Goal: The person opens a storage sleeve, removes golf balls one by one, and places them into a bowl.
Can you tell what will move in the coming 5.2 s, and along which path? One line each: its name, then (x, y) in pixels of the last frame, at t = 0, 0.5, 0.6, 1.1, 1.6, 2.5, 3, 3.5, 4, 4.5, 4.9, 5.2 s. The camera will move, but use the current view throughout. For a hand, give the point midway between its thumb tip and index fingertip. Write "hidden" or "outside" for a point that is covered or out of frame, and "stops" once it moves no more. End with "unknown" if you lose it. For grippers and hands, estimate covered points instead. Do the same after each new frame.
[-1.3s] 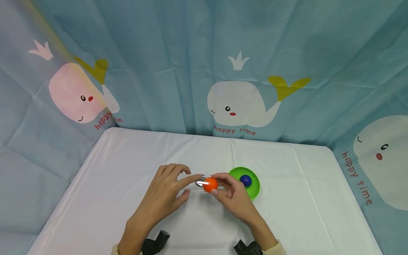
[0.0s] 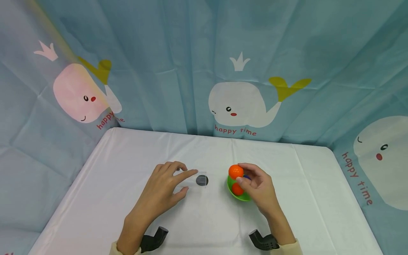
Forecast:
clear plastic storage sleeve: (191, 180) (191, 180) (191, 180) (191, 180) (191, 180) (191, 180) (192, 179) (191, 178) (184, 175) (180, 175) stops
left hand: (187, 182) (188, 182) (188, 182) (188, 182) (188, 183) (189, 182) (189, 179) (188, 180) (186, 175) (182, 175) stops
right hand: (234, 174) (238, 173) (238, 173) (238, 174) (237, 175) (239, 174) (244, 171) (245, 171) (248, 170) (253, 169) stops

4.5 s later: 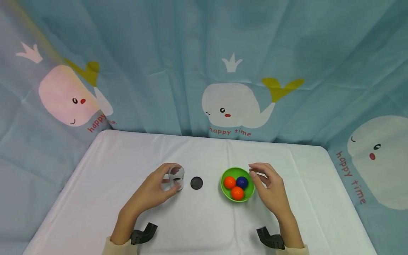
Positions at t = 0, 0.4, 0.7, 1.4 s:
right hand: (247, 171) (248, 169) (246, 170) (262, 171)

